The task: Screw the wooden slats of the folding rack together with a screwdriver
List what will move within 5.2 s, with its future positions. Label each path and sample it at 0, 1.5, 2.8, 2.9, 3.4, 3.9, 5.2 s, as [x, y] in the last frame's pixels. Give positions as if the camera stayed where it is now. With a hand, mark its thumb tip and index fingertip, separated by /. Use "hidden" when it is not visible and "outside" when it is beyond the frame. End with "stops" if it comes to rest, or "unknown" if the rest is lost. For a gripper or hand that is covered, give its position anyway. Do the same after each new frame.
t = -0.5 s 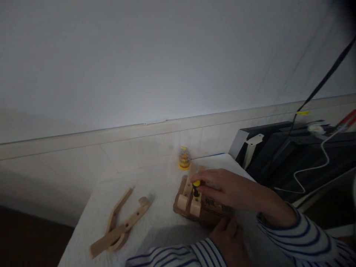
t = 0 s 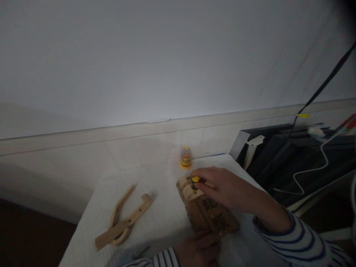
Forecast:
yellow and black screwdriver: [195, 182] [198, 172] stops
pair of curved wooden slats: [190, 188] [202, 190] stops
left hand: [223, 265]/[222, 259] [197, 180]/[198, 176] [199, 179]/[199, 178] stops
right hand: [197, 184]/[189, 180] [200, 175]/[193, 169] [200, 175]/[192, 171] [201, 175]/[192, 166] [200, 175]/[190, 173] stops

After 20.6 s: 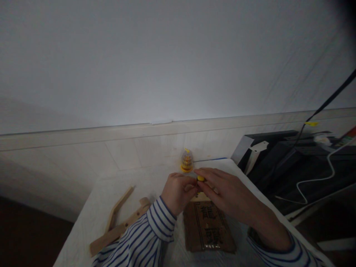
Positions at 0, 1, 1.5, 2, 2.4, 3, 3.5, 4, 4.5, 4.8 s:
right hand: [202, 184]/[191, 173] [201, 183]/[194, 180] [199, 184]/[192, 179] [200, 183]/[191, 176] [199, 182]/[193, 178] [198, 184]/[195, 182] [198, 183]/[193, 180] [201, 183]/[192, 179] [200, 183]/[194, 180] [199, 183]/[195, 181]

